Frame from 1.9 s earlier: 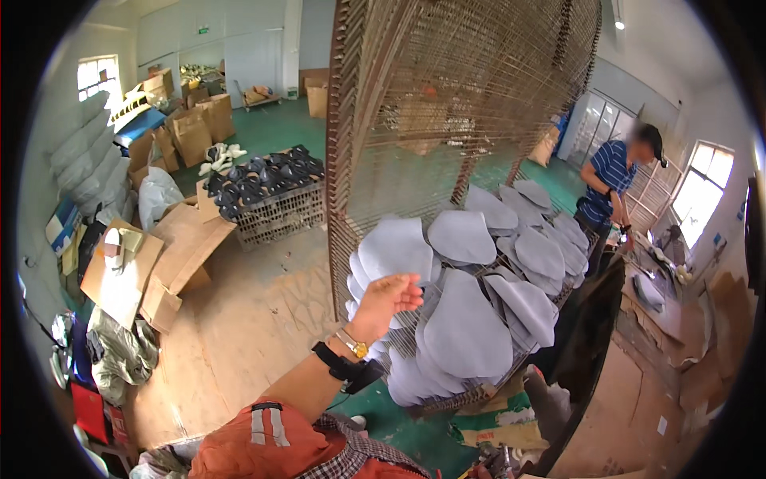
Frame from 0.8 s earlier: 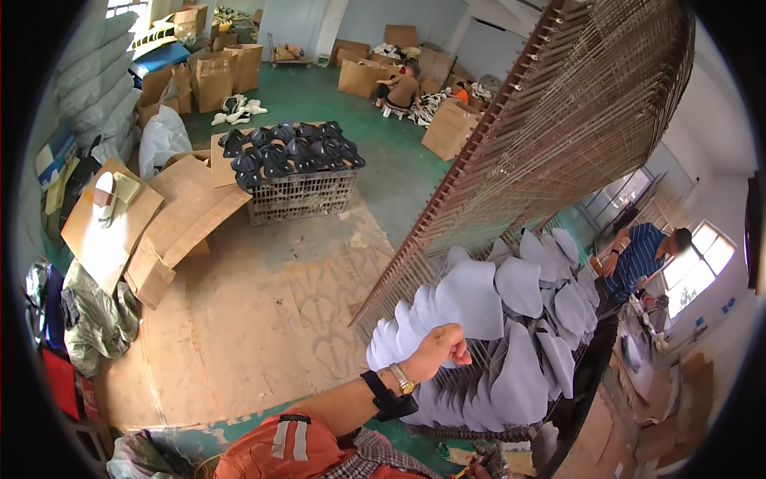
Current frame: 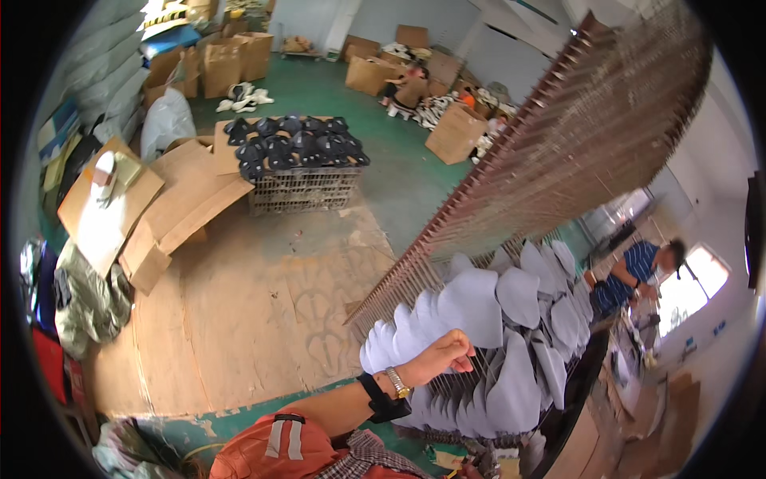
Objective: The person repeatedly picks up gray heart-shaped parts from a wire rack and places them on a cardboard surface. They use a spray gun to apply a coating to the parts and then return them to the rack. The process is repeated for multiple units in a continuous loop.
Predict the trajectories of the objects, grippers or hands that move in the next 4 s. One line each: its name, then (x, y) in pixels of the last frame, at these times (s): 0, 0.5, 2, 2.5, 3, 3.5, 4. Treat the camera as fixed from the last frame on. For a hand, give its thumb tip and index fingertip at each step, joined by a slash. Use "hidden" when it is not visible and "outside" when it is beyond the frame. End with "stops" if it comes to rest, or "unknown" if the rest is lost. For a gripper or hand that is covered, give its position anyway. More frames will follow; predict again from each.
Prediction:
metal spray gun with hoses: (481, 461) outside hidden hidden hidden hidden hidden
left hand: (464, 346)/(467, 352) (434, 360)/(431, 369) (251, 361)/(254, 364) (189, 398)/(191, 400) (165, 304)/(166, 308) (183, 241)/(184, 246) (174, 173)/(172, 181)
right hand: (469, 465)/(470, 461) outside (403, 451)/(407, 445) (328, 330)/(329, 323) (283, 223)/(283, 225) (302, 215)/(303, 220) (282, 168)/(282, 171)

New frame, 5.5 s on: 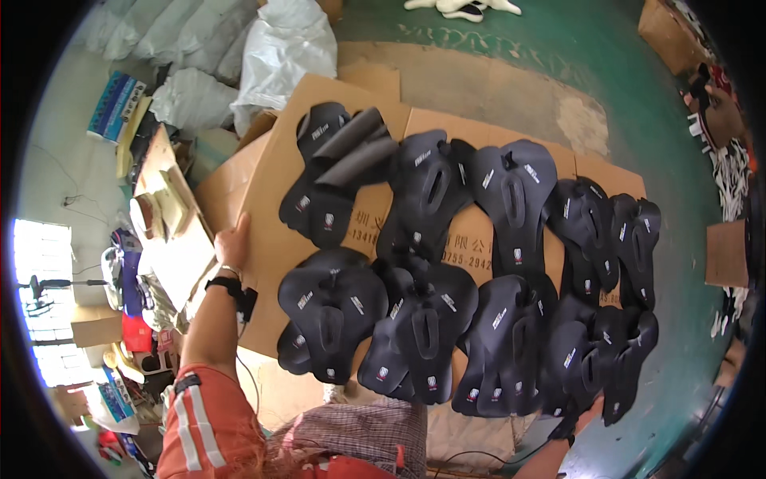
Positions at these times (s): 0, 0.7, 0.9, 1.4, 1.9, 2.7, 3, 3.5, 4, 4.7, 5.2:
cardboard sheet with black saddle covers: (461, 263) (455, 290) (470, 290) (481, 302) (394, 186) (310, 39) stops
left hand: (248, 216)/(242, 240) (239, 354)/(248, 363) (253, 374)/(262, 378) (255, 374)/(254, 368) (302, 324)/(301, 315) (369, 417)/(367, 420) (424, 366)/(424, 367) (473, 462)/(469, 461) outside outside outside
right hand: (607, 399)/(603, 385) (595, 340)/(622, 318) (593, 329)/(620, 302) (665, 286)/(654, 263) (521, 333)/(517, 326) (522, 420)/(518, 419) (489, 460)/(488, 458) outside outside outside outside

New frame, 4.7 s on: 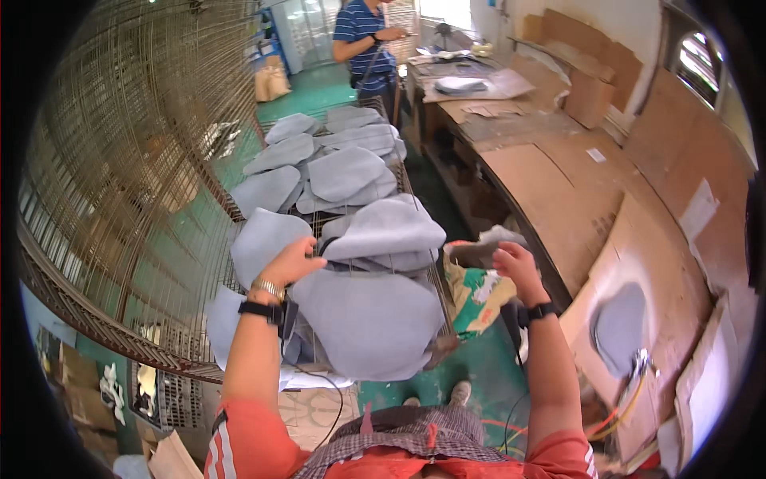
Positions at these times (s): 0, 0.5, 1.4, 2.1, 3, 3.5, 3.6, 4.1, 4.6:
metal spray gun with hoses: (640, 363) hidden hidden hidden (644, 341) (696, 366) (702, 374) (700, 410) (707, 402)
gray saddle-shaped fabric piece: (385, 230) (391, 213) (385, 160) (402, 232) (426, 268) stops
left hand: (324, 264)/(315, 244) (350, 356)/(344, 341) (360, 411)/(347, 403) (435, 367)/(424, 357) (587, 345)/(579, 344) (593, 315)/(586, 312) (588, 313)/(581, 310) (551, 335)/(543, 334) (556, 334)/(549, 335)
right hand: (499, 251)/(497, 246) (421, 194)/(418, 186) (433, 165)/(434, 162) (435, 234)/(430, 235) (643, 353)/(655, 342) (701, 360)/(702, 348) (709, 366)/(708, 355) (708, 399)/(707, 391) unknown

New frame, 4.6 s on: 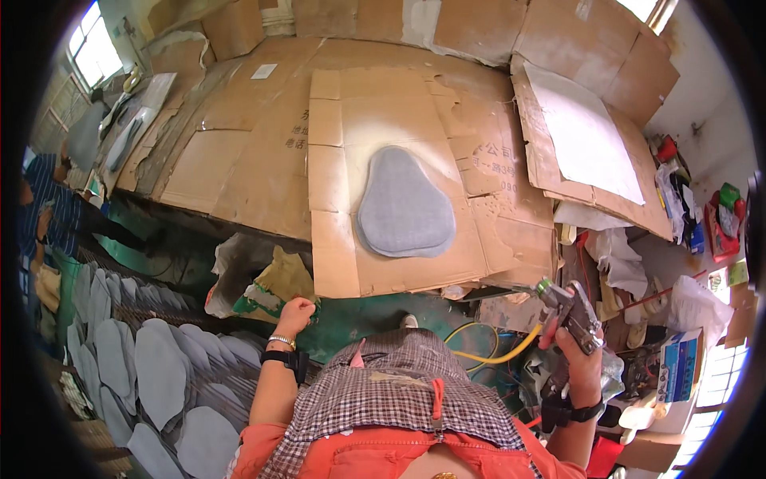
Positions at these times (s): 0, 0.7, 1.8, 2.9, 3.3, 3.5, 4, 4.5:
metal spray gun with hoses: (573, 314) (575, 303) (580, 297) (585, 266) (584, 285) (587, 311) (582, 312) (558, 340)
gray saddle-shaped fabric piece: (405, 205) (405, 205) (402, 207) (415, 177) (328, 177) (257, 233) (252, 235) (245, 269)
left hand: (313, 306)/(312, 309) (316, 297)/(314, 304) (364, 240)/(359, 231) (396, 178)/(389, 163) (264, 183)/(250, 163) (212, 233)/(197, 212) (209, 256)/(197, 238) (214, 263)/(202, 244)
right hand: (559, 331)/(567, 292) (562, 318)/(565, 284) (575, 316)/(569, 281) (587, 282)/(578, 254) (580, 304)/(573, 270) (582, 328)/(578, 293) (572, 326)/(574, 295) (543, 361)/(550, 320)

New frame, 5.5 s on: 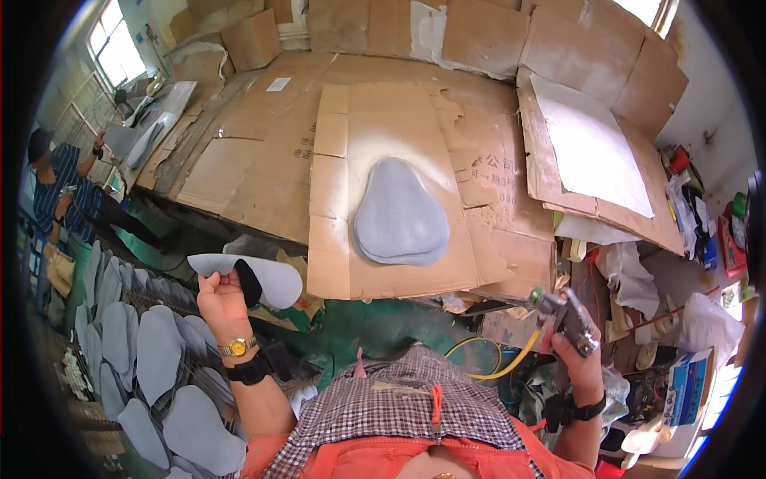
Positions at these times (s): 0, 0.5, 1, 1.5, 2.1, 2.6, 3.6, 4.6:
metal spray gun with hoses: (569, 319) (582, 317) (548, 275) (411, 274) (332, 335) (330, 342) (542, 318) (466, 269)
gray saddle-shaped fabric piece: (251, 277) (265, 247) (265, 278) (193, 451) hidden hidden outside outside
gray saddle-shaped fabric piece: (401, 214) (401, 214) (401, 214) (401, 214) (401, 214) (401, 214) (398, 217) (315, 235)
left hand: (216, 273)/(206, 257) (234, 263)/(221, 247) (225, 298)/(205, 280) unknown
right hand: (550, 340)/(559, 298) (578, 335)/(574, 302) (546, 293)/(537, 285) (412, 305)/(403, 301) (330, 369)/(322, 362) (324, 380)/(317, 366) (528, 331)/(533, 307) (458, 288)/(458, 267)

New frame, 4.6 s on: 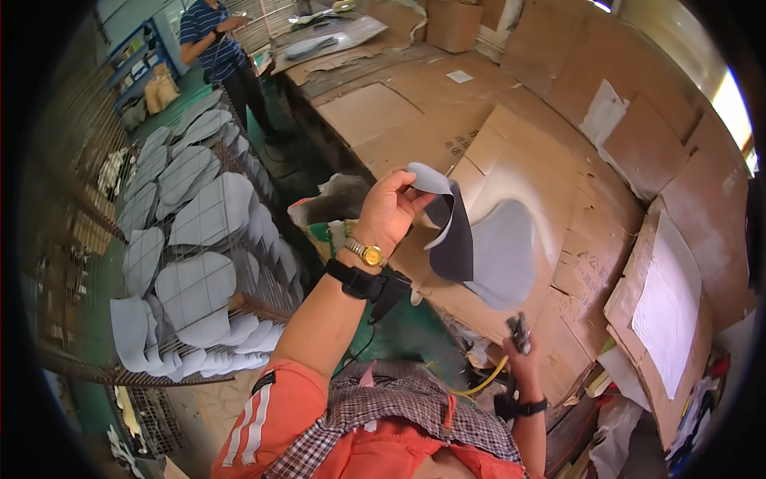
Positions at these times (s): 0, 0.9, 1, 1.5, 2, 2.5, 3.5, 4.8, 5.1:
metal spray gun with hoses: (519, 333) (533, 309) (533, 309) (533, 309) (533, 309) (533, 309) (541, 317) (540, 435) (568, 394)
gray saddle-shaped fabric piece: (445, 222) (291, 196) (220, 177) (177, 289) stops
gray saddle-shaped fabric piece: (502, 254) (425, 262) (428, 276) (355, 296) (277, 244) (537, 220) (528, 233) (511, 249) (511, 249)
left hand: (409, 175)/(414, 170) (221, 196)/(224, 182) (153, 201)/(155, 182) (194, 327)/(190, 336) (338, 281)/(356, 275) (495, 242)/(490, 246) (484, 287)/(494, 264) (380, 253)/(374, 239) (393, 261)/(391, 251)
right hand: (506, 342)/(517, 327) (462, 263)/(464, 256) (466, 274)/(466, 267) (423, 271)/(422, 262) (390, 266)/(380, 251) (517, 251)/(509, 255) (527, 334)/(548, 314) (523, 443)/(543, 417) (551, 398)/(571, 376)

